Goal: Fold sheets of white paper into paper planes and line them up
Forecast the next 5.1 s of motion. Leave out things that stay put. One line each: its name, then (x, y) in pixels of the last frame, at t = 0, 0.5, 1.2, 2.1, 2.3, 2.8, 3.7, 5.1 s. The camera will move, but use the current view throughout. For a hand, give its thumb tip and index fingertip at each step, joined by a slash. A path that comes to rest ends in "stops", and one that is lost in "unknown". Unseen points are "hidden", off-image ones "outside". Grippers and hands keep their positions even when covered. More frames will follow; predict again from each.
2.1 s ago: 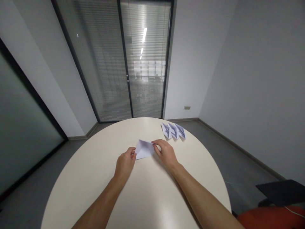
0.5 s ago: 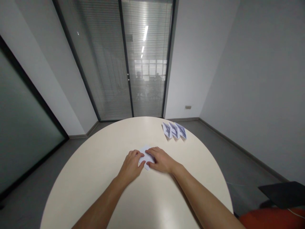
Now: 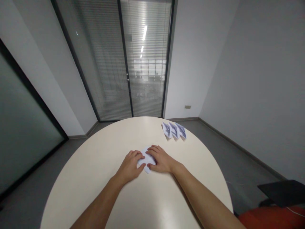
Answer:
left hand: (144, 164)/(146, 158) (144, 164)/(146, 159) (144, 164)/(147, 159) (145, 166)/(148, 164) (145, 164)/(148, 163) (142, 159)/(142, 162) (139, 158)/(144, 152) (142, 160)/(145, 157)
right hand: (148, 167)/(145, 154) (148, 168)/(145, 153) (148, 165)/(146, 153) (153, 159)/(150, 158) (152, 163)/(152, 161) unknown

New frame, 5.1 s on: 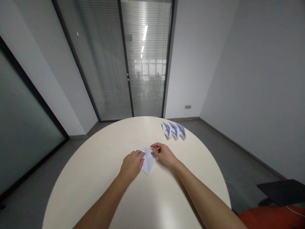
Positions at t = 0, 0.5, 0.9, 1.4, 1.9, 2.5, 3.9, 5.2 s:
folded white paper: (148, 160) (144, 151) (143, 147) (146, 154) stops
left hand: (143, 159)/(145, 156) (141, 152)/(142, 146) (139, 152)/(140, 146) (140, 158)/(144, 156) (140, 158)/(143, 158) (138, 156)/(141, 152) (142, 158)/(146, 156) (144, 160)/(147, 156)
right hand: (152, 153)/(150, 147) (148, 153)/(144, 145) (148, 155)/(143, 153) (152, 162)/(145, 154) (153, 161)/(149, 151) (156, 152)/(151, 145) (151, 159)/(147, 151) (151, 157)/(149, 156)

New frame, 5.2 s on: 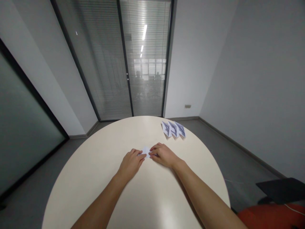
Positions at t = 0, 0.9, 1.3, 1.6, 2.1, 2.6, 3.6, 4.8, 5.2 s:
folded white paper: (146, 153) (146, 155) (144, 155) (143, 154) (144, 155) (144, 155) (146, 155) (142, 144) (142, 153)
left hand: (143, 159)/(147, 156) (141, 151)/(142, 147) (137, 153)/(140, 151) (140, 154)/(141, 151) (141, 156)/(142, 152) (143, 158)/(145, 153) (141, 151)/(143, 151) (124, 143)/(124, 144) (126, 151)/(126, 151)
right hand: (151, 156)/(149, 155) (152, 148)/(147, 146) (149, 155)/(145, 155) (147, 160)/(142, 159) (146, 161)/(144, 150) unknown

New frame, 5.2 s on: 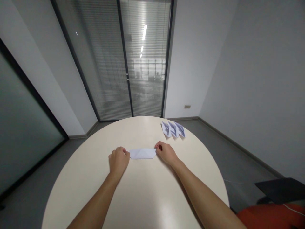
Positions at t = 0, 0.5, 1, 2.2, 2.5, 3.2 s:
folded white paper: (142, 153) (144, 153) (143, 155) (151, 136) (153, 135) (158, 132)
left hand: (126, 152)/(126, 151) (143, 158)/(147, 152) (143, 162)/(144, 152) (137, 159)/(134, 148) (137, 159)/(135, 149) (142, 163)/(140, 151)
right hand: (159, 150)/(156, 149) (159, 147)/(157, 144) (148, 158)/(143, 156) (162, 143)/(154, 138) unknown

